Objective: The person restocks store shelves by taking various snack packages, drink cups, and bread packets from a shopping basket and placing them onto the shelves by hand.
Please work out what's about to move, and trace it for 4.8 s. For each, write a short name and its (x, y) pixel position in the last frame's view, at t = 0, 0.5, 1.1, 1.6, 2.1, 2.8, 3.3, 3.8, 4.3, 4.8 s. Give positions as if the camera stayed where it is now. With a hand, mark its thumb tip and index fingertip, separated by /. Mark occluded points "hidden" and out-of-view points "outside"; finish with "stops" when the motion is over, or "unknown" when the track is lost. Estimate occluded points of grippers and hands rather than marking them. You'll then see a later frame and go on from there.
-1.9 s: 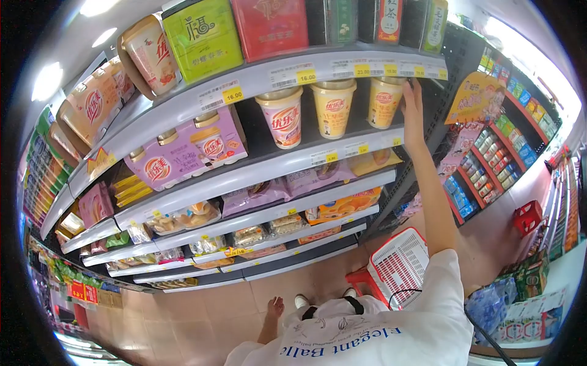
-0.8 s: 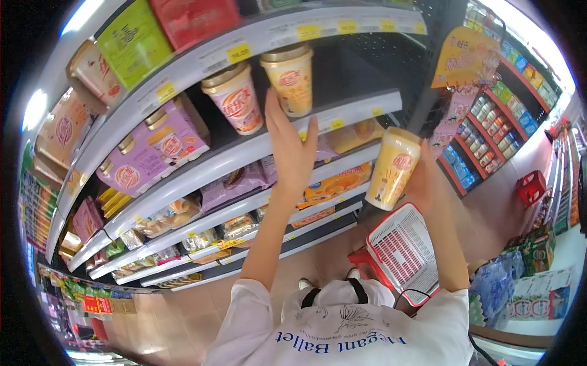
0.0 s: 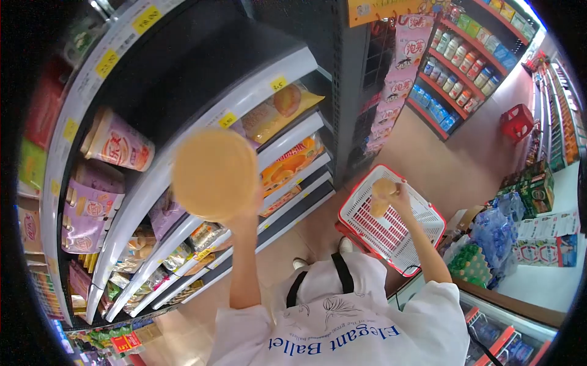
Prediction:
yellow milk tea cup: (382, 197) (358, 209) (356, 213) stops
yellow milk tea cup: (215, 175) (310, 233) (321, 230) (358, 219) (374, 199) (369, 200) stops
pink milk tea cup: (119, 143) (119, 143) (119, 143) (119, 143) (119, 143) (119, 143) (119, 143) (119, 143) (126, 131) (241, 177)
left hand: (260, 181)/(223, 168) (322, 241)/(300, 223) (329, 239)/(308, 221) (349, 235)/(343, 213) (312, 262)/(305, 249) (297, 277)/(290, 269) (274, 277)/(272, 275) (263, 275)/(265, 272) (257, 277)/(260, 274) (266, 269)/(268, 266)
right hand: (383, 194)/(391, 184) (355, 214)/(365, 201) (359, 212)/(361, 201) (363, 222)/(360, 207) (371, 199)/(379, 192) (371, 203)/(376, 197) (330, 175)/(332, 170) (97, 133)/(106, 107) (99, 103)/(113, 86) (216, 136)/(221, 127)

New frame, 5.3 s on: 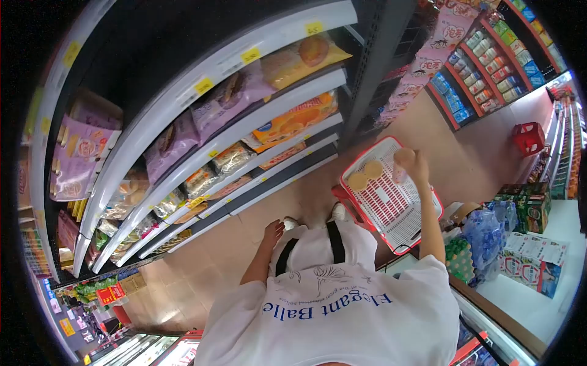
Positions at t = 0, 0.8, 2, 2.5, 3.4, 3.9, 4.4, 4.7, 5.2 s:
pink milk tea cup: (403, 164) (383, 157) stops
purple milk tea three-pack: (83, 154) (83, 154) (83, 154) (83, 154) (80, 158) (132, 205) (226, 213) (283, 211) (375, 195)
left hand: (277, 221)/(280, 219) (281, 239)/(283, 239) (286, 237)/(288, 235) (276, 227)/(279, 226) (228, 236)/(231, 233) (120, 256)/(127, 230) (191, 240)/(177, 215) (251, 232)/(236, 205) (348, 216)/(348, 187)
right hand: (399, 160)/(415, 151) (377, 155)/(392, 162) (374, 168)/(378, 168) (358, 156)/(360, 150) (67, 155)/(77, 121) (103, 213)/(115, 179) (253, 211)/(271, 182) (321, 207)/(324, 197) (410, 192)/(396, 191)

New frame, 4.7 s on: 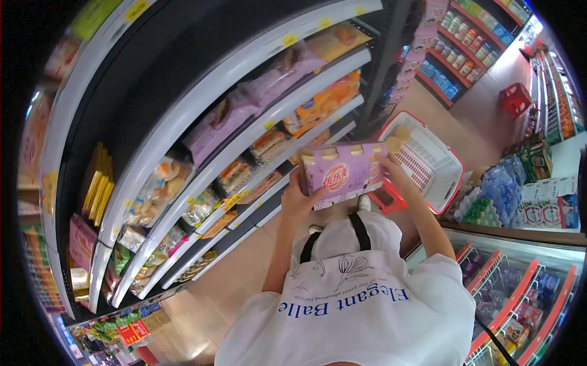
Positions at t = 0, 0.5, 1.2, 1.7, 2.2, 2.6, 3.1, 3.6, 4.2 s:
purple milk tea three-pack: (344, 172) (419, 144) (435, 147) (428, 146) (422, 154) (413, 154) (416, 151) (420, 151) (418, 142)
left hand: (325, 189)/(301, 169) (400, 166)/(395, 138) (336, 208)/(333, 207) (338, 214)/(334, 213) (337, 215)/(336, 213) (339, 218)/(336, 217) stops
right hand: (381, 156)/(377, 153) (438, 143)/(426, 148) (441, 145)/(445, 143) (435, 145)/(437, 142) (426, 148)/(429, 146) (399, 166)/(412, 167) (403, 165)/(415, 168) (409, 168)/(420, 174) (401, 157)/(412, 167)

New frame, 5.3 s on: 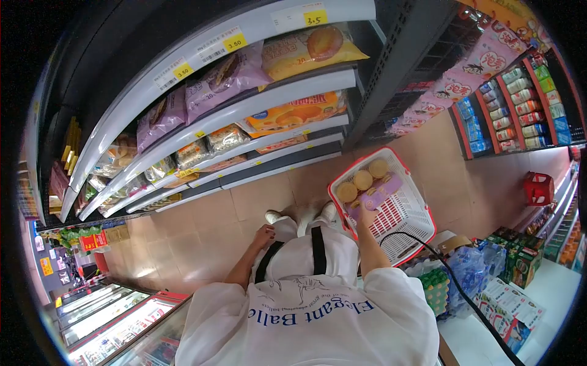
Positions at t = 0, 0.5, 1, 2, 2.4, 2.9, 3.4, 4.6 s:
purple milk tea three-pack: (376, 195) (369, 197) (313, 223) stops
purple bread packet: (161, 119) (161, 119) (161, 119) (165, 121) (156, 137) (167, 142) (186, 143) (302, 187)
purple bread packet: (226, 81) (226, 81) (226, 81) (226, 81) (226, 81) (226, 85) (258, 102) (359, 204)
left hand: (272, 231)/(273, 228) (275, 227)/(275, 224) (246, 184)/(247, 180) (140, 145)/(142, 144) (133, 172)/(132, 158) (137, 173)/(144, 161) (154, 171)/(161, 162) (277, 190)/(280, 183)
right hand: (361, 200)/(376, 208) (360, 198)/(372, 205) (375, 179)/(383, 179) (167, 139)/(172, 118) (210, 85)/(228, 71) (217, 93)/(234, 75) (265, 123)/(289, 100) (370, 212)/(389, 210)

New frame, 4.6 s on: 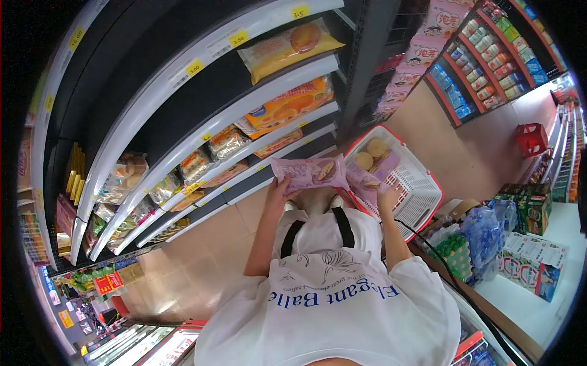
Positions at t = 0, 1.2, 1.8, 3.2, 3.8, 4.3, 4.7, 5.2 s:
purple bread packet: (309, 173) (373, 163) (375, 168) stops
yellow bread packet: (290, 48) (290, 48) (282, 51) (380, 151) (386, 155) stops
clear bag of small buns: (128, 171) (128, 171) (128, 171) (128, 171) (128, 171) (128, 171) (130, 170) (143, 156)
left hand: (288, 176)/(289, 171) (293, 194)/(297, 188) (286, 202)/(291, 199) (300, 202)/(304, 199) (293, 198)/(297, 196) (200, 207)/(202, 203) (102, 219)/(96, 217) (97, 203)/(98, 200)
right hand: (377, 187)/(394, 181) (390, 165)/(406, 165) (305, 40)/(323, 28) (388, 162)/(394, 155) (374, 160)/(380, 153) (212, 180)/(214, 175) (123, 186)/(124, 173) (122, 155)/(128, 154)

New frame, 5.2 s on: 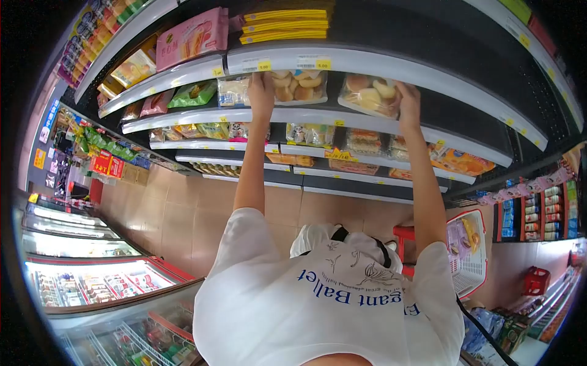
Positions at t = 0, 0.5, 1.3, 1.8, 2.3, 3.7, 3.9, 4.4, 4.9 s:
clear bag of small buns: (371, 95) (421, 136) (459, 216) (479, 280) (456, 274) (460, 265) (460, 265) (454, 265) (455, 265)
clear bag of small buns: (298, 87) (340, 114) (427, 185) (448, 209) (442, 218) (422, 232) (415, 239) (421, 241) (421, 240)
left hand: (267, 72)/(264, 71) (305, 95)/(312, 101) (428, 165)/(427, 162) (457, 204)/(452, 206) (449, 217)/(445, 221) (427, 234)/(424, 237) (419, 241)/(417, 245) (424, 245)/(422, 248) (425, 244)/(422, 246)
right hand: (397, 80)/(393, 85) (450, 143)/(447, 149) (478, 227)/(475, 232) (482, 281)/(477, 283) (458, 278)/(456, 282) (459, 269)/(461, 267) (463, 267)/(459, 269) (457, 268)/(454, 271) (461, 262)/(458, 264)

